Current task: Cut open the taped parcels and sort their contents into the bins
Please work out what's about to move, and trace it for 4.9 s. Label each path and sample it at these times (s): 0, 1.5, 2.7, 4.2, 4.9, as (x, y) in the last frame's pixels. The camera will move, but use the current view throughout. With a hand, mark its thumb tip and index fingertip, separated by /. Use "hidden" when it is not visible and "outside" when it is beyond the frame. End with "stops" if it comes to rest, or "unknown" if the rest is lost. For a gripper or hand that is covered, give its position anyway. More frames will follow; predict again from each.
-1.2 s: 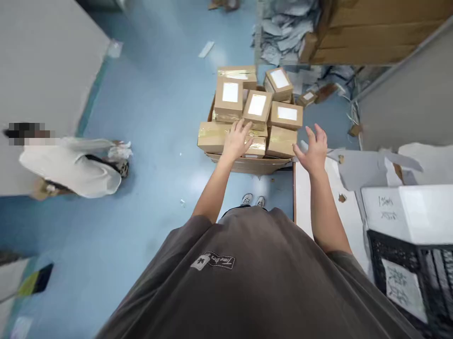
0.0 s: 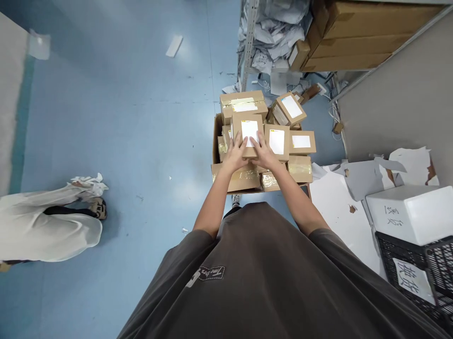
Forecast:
small taped cardboard parcel with white labels: (248, 135) (359, 233) (369, 240) (365, 237) (376, 240)
left hand: (250, 159)/(250, 134) (334, 233)/(347, 228) (343, 235)/(352, 231) (357, 231)/(360, 222) (374, 229)/(374, 222)
right hand: (248, 162)/(249, 133) (333, 237)/(346, 230) (343, 242)/(352, 239) (358, 239)/(364, 236) (378, 239)/(383, 238)

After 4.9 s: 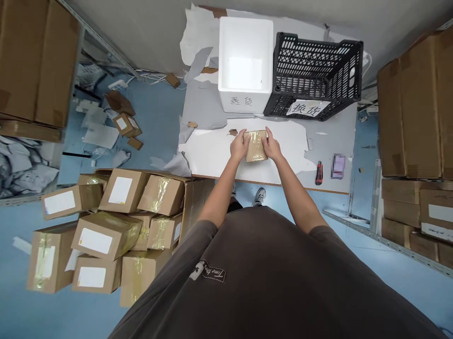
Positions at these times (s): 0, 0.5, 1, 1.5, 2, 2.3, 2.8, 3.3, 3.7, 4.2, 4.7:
red and black utility knife: (319, 173) (319, 173) (319, 173) (319, 173) (317, 169) (314, 165) (255, 135) (256, 140) (260, 150) (267, 166) (278, 165)
left hand: (249, 136)/(245, 128) (254, 153)/(250, 139) (248, 142)/(243, 130) (253, 162)/(249, 137) (256, 158)/(246, 136) (256, 159)/(247, 132) (253, 159)/(248, 132) (255, 156)/(250, 133) (253, 158)/(251, 132) (254, 157)/(251, 136) (257, 162)/(263, 151)
right hand: (259, 137)/(265, 125) (260, 152)/(260, 138) (254, 140)/(256, 130) (301, 157)/(308, 145) (313, 168)/(317, 166) (313, 160)/(316, 158) (251, 136)/(253, 127) (251, 145)/(255, 133) (255, 158)/(259, 146) (268, 173)/(266, 162) (275, 167)/(274, 156)

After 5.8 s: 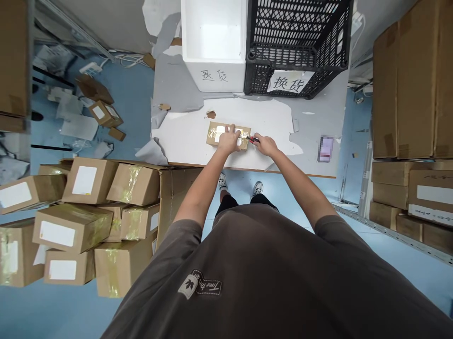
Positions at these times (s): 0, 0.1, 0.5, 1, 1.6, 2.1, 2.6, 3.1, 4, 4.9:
red and black utility knife: (255, 141) (255, 141) (259, 147) (260, 152) (258, 148) (258, 150) (257, 147) (256, 149) (259, 146) (257, 151)
right hand: (255, 142)/(254, 137) (254, 142)/(253, 139) (251, 145)/(254, 144) (256, 154)/(254, 142) (256, 145)/(257, 145) (255, 149)/(257, 150) (254, 153)/(255, 145) (255, 147)/(257, 149) (258, 146)/(255, 145) (252, 149)/(253, 149)

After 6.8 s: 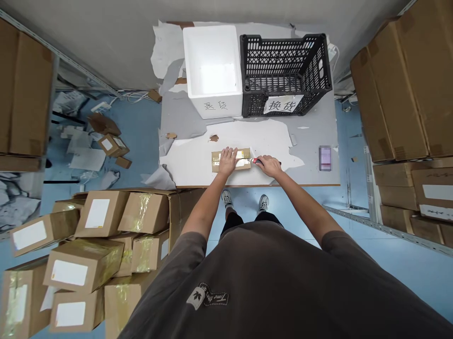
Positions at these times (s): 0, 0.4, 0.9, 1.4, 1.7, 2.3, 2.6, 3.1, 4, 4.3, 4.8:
red and black utility knife: (260, 163) (258, 161) (262, 158) (254, 164) (247, 141) (249, 145) (250, 147) (254, 161) stops
left hand: (240, 160)/(236, 148) (239, 160)/(235, 149) (240, 160)/(235, 149) (237, 156)/(233, 148) (232, 162)/(223, 153) (235, 171)/(241, 163) (240, 171)/(241, 159) (238, 174)/(241, 164) (237, 161)/(235, 151) stops
right hand: (256, 163)/(256, 160) (256, 161)/(256, 159) (258, 158)/(259, 156) (244, 160)/(253, 160) (237, 144)/(246, 142) unknown

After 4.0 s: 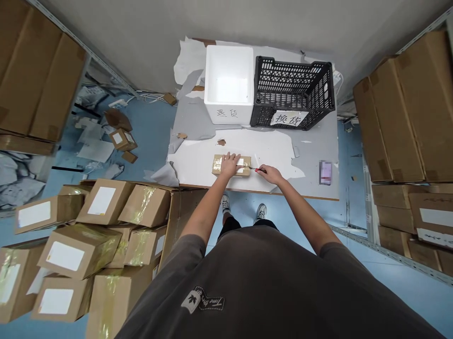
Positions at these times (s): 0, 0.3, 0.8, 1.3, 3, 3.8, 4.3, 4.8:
red and black utility knife: (260, 171) (257, 170) (260, 169) (263, 168) (272, 171) stops
left hand: (241, 166)/(240, 156) (242, 167)/(240, 157) (242, 167)/(239, 158) (241, 165)/(239, 158) (240, 161)/(234, 156) (235, 174)/(225, 157) (231, 170)/(229, 168) (226, 169)/(226, 167)
right hand: (258, 171)/(259, 172) (256, 171)/(256, 169) (257, 170)/(258, 169) (261, 169)/(261, 167) (273, 162)/(269, 168) (260, 167)/(262, 165) (243, 171)/(248, 162) (235, 176)/(229, 170)

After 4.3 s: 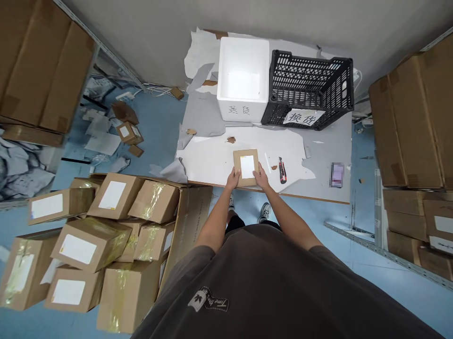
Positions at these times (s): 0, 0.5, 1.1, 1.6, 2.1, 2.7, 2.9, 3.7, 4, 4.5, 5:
small taped cardboard parcel with white labels: (246, 168) (243, 159) (244, 160) (247, 159) (247, 160) (248, 159) (248, 158) (241, 159) (239, 162) stops
red and black utility knife: (282, 170) (282, 170) (282, 171) (247, 149) (244, 150) (260, 173) (261, 170) (265, 160) (268, 164) (266, 168) (275, 176)
left hand: (241, 168)/(238, 166) (236, 167)/(235, 165) (243, 176)/(236, 149) (250, 174)/(238, 149) (250, 174)/(237, 150) (251, 173)/(238, 150) (252, 173)/(237, 149) (252, 176)/(253, 162) (253, 177)/(253, 163) stops
right hand: (253, 170)/(258, 161) (245, 175)/(239, 168) (280, 168)/(282, 166) (246, 150)/(246, 148) (244, 152)/(245, 149) (258, 180)/(259, 175) unknown

